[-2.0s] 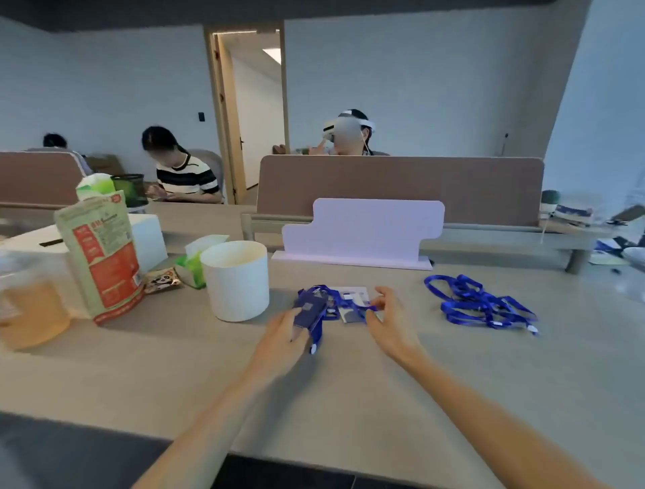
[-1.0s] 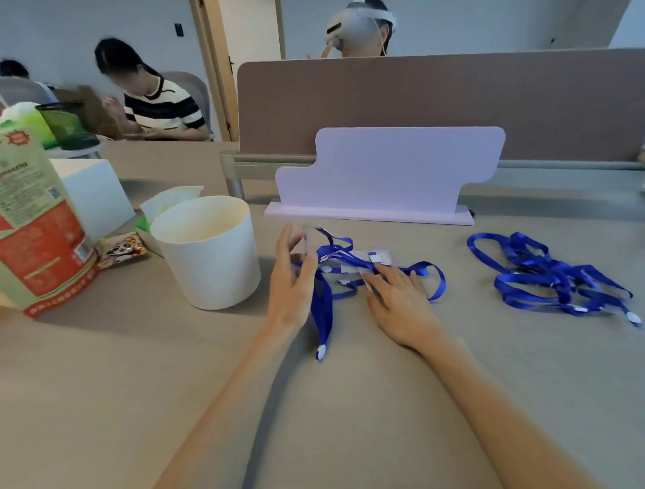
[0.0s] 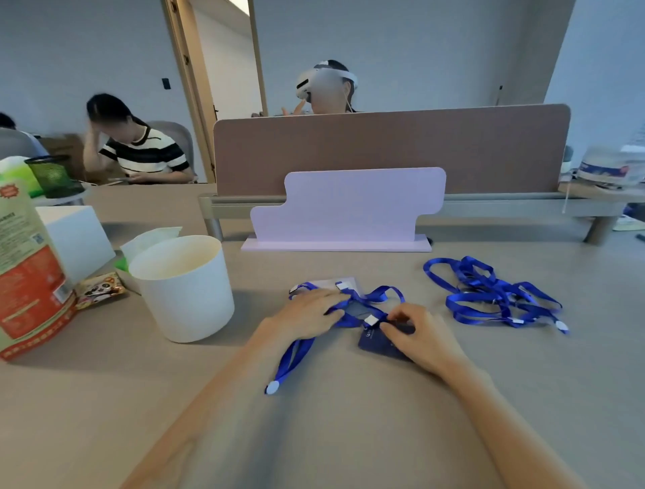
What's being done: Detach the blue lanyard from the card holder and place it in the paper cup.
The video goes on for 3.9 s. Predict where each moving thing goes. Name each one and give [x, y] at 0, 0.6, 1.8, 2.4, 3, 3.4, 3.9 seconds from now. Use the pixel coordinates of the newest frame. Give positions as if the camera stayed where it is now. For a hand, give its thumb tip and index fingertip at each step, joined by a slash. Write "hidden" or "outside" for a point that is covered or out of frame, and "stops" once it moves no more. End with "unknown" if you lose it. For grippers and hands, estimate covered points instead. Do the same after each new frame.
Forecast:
clear card holder with dark blue card: [386, 340] [370, 342] [374, 334] [368, 341] [356, 323] [351, 341] [354, 349]
blue lanyard: [305, 338] [300, 320] [304, 338] [298, 337] [298, 331] [300, 335] [305, 337]
left hand: [339, 306]/[346, 301] [359, 322]/[359, 318] [332, 329]/[338, 308] [323, 339]/[323, 346] [317, 325]/[318, 329] [320, 322]/[310, 326] [321, 322]/[314, 330]
right hand: [383, 326]/[386, 324] [366, 342]/[353, 321] [379, 322]/[370, 310] [372, 322]/[368, 321] [376, 329]/[365, 322] [332, 337]/[330, 320] [332, 335]/[326, 335]

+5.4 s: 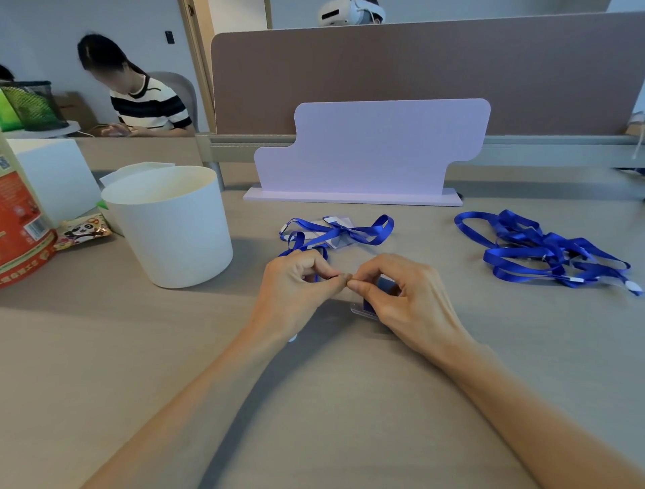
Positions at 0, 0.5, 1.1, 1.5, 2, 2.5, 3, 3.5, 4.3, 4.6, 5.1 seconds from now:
clear card holder with dark blue card: [380, 297] [374, 289] [370, 285] [366, 296] [366, 285] [377, 298] [387, 304] stops
blue lanyard: [310, 274] [300, 300] [302, 296] [304, 301] [303, 305] [305, 290] [278, 271] [249, 263] [226, 266] [258, 238] [275, 216]
left hand: [347, 277]/[340, 283] [337, 264]/[324, 270] [321, 262]/[320, 267] [303, 257]/[312, 274] [304, 267]/[313, 283] [302, 258]/[313, 264] [252, 206]/[274, 208] [226, 199]/[248, 199] [182, 171]/[208, 166] [197, 186]/[219, 199] [302, 245]/[293, 237]
right hand: [351, 281]/[354, 285] [345, 309]/[357, 249] [346, 310]/[352, 251] [346, 319]/[349, 267] [342, 301]/[349, 257] [345, 308]/[361, 269] [281, 270]/[286, 263] [248, 288]/[261, 289] [253, 273]/[267, 281] [273, 239]/[276, 245] [285, 192]/[287, 193]

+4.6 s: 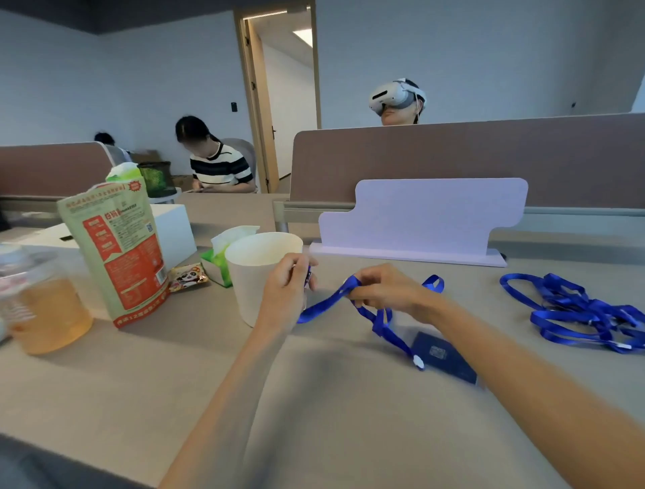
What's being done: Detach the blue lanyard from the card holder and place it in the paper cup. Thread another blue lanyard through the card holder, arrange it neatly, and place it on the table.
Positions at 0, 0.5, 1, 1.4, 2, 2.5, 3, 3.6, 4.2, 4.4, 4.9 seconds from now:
clear card holder with dark blue card: [444, 357] [444, 357] [444, 357] [444, 357] [444, 357] [464, 363] [463, 370] [456, 361] [472, 369] [452, 359] [432, 354]
blue lanyard: [341, 295] [359, 281] [338, 237] [286, 213] hidden hidden hidden hidden hidden hidden hidden
blue lanyard: [579, 328] [579, 328] [579, 328] [579, 328] [579, 328] [579, 328] [577, 329] [562, 328] [531, 336] [519, 331] [505, 324]
left hand: [301, 256]/[316, 266] [379, 304]/[370, 297] [321, 243]/[333, 248] [268, 225]/[270, 225] [311, 220]/[330, 221] [460, 344]/[479, 316] [498, 363]/[471, 321] [447, 338]/[432, 327] [480, 349]/[496, 342] [456, 338]/[472, 333] [434, 355]/[439, 337]
right hand: [350, 296]/[351, 300] [368, 265]/[370, 266] [356, 218]/[363, 242] [304, 198]/[301, 207] [356, 217]/[349, 211] [508, 313]/[490, 299] [583, 352]/[560, 330] [565, 348]/[554, 345] [560, 359]/[521, 334] [565, 354]/[524, 336] [489, 364]/[478, 361]

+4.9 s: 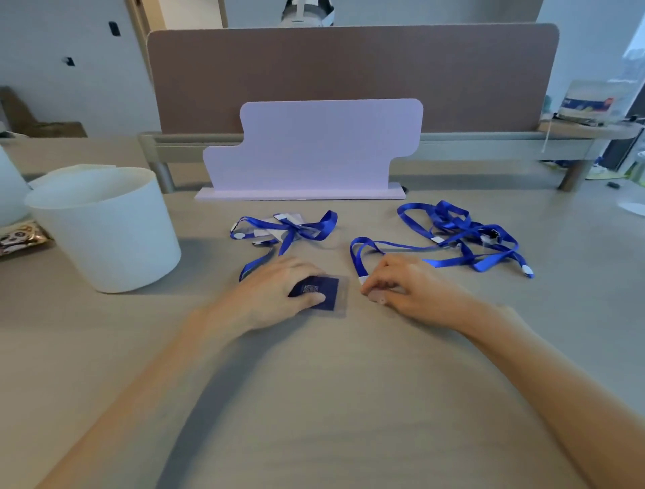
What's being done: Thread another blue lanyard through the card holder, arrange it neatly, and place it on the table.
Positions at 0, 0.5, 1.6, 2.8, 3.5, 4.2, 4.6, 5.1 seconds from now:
clear card holder with dark blue card: [315, 293] [289, 288] [296, 294] [294, 336] [323, 350] [302, 352] [282, 355] [290, 359]
blue lanyard: [388, 252] [398, 267] [374, 307] [377, 299] [361, 290] [369, 295] [357, 289] [358, 284]
left hand: [320, 293]/[328, 275] [308, 275]/[313, 254] [329, 273]/[330, 256] [333, 304]/[337, 284] [343, 292]/[347, 294] [334, 295]/[341, 296] [325, 300]/[326, 307] [324, 290]/[329, 311]
right hand: [374, 294]/[364, 293] [351, 273]/[350, 283] [366, 286]/[381, 301] [346, 281]/[347, 292] [342, 275]/[343, 277] [342, 279]/[336, 287] [343, 289]/[339, 292] [346, 290]/[345, 289]

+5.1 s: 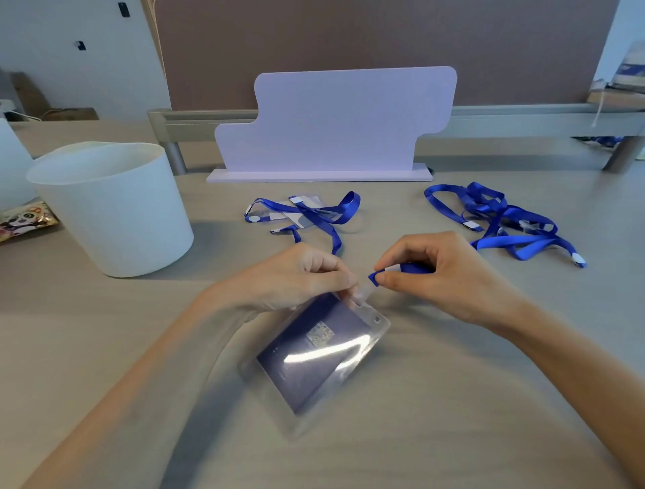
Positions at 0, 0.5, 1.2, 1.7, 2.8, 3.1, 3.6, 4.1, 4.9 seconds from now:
clear card holder with dark blue card: [314, 353] [321, 351] [321, 340] [341, 349] [327, 350] [329, 353] [328, 342] [328, 293] [377, 203]
blue lanyard: [410, 269] [413, 267] [404, 265] [410, 271] [408, 278] [405, 281] [411, 276] [467, 236] [549, 286]
left hand: [351, 276]/[358, 300] [360, 298]/[372, 290] [362, 282]/[368, 282] [370, 279]/[374, 294] [369, 288]/[376, 298] [374, 291]/[377, 304] [365, 282]/[371, 294] [366, 233]/[353, 239] [437, 216]/[449, 229]
right hand: [377, 277]/[376, 276] [379, 269]/[380, 269] [366, 270]/[363, 270] [368, 272]/[364, 276] [371, 280]/[375, 293] [375, 287]/[377, 296] [371, 273]/[372, 284] [484, 203]/[494, 255] [546, 211]/[529, 253]

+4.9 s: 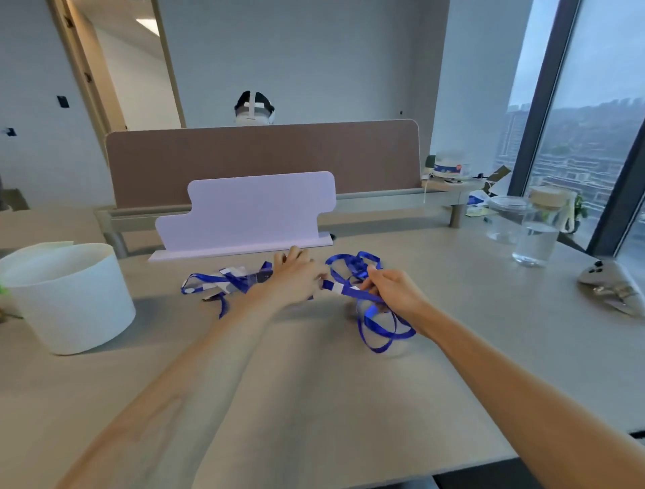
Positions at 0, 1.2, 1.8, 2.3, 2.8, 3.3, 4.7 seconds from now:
clear card holder with dark blue card: [270, 272] [287, 287] [287, 287] [287, 287] [326, 269] [348, 246] [360, 254]
blue lanyard: [377, 313] [381, 311] [350, 271] [364, 312] [368, 322] [403, 300] [440, 331]
left hand: [313, 276]/[324, 283] [398, 323]/[374, 304] [348, 256]/[349, 265] [363, 279]/[349, 273] [338, 294]/[346, 289] [352, 268]/[364, 261] [403, 305]/[410, 289]
right hand: [369, 267]/[363, 294] [404, 301]/[386, 286] [414, 297]/[408, 282] [396, 291]/[386, 295] [380, 281]/[384, 285] [391, 289]/[392, 286] [532, 365]/[532, 362]

